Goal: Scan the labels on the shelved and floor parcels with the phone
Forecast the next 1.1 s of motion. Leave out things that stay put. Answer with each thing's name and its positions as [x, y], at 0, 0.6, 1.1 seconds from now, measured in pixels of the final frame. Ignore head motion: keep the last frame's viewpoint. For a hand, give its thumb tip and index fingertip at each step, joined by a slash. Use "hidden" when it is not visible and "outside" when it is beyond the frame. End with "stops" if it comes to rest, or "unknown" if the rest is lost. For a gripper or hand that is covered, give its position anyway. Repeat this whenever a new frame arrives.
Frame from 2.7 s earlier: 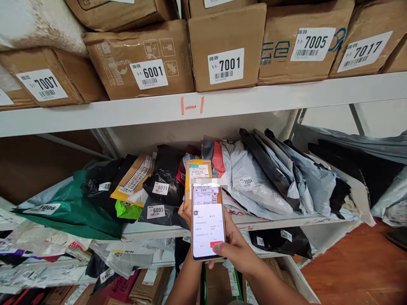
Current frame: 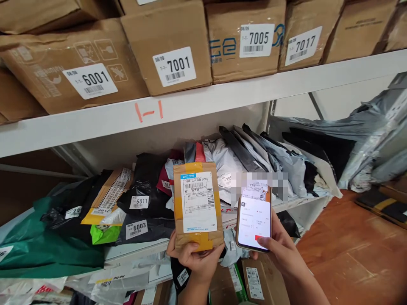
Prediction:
smartphone: [254, 216] [347, 200] outside
small cardboard box with yellow tape: [198, 207] [268, 189] [375, 179]
left hand: [212, 232]/[195, 247] [287, 216]/[289, 228] [399, 203]/outside
right hand: [257, 236]/[258, 199] [365, 221]/[345, 185] outside

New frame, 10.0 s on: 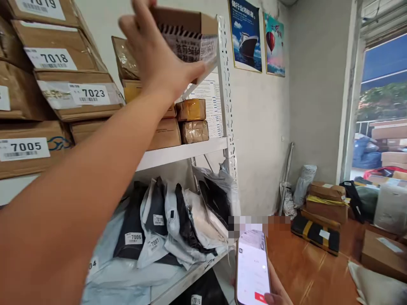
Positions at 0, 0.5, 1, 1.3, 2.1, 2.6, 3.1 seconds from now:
smartphone: [252, 269] [252, 267] [251, 265] [199, 286] outside outside outside
cardboard box with black-and-white printed tape: [184, 41] [199, 84] hidden hidden hidden hidden hidden
left hand: [188, 52]/[141, 17] [210, 88]/[187, 81] [183, 229]/[180, 226] [177, 296]/[189, 283] outside outside outside

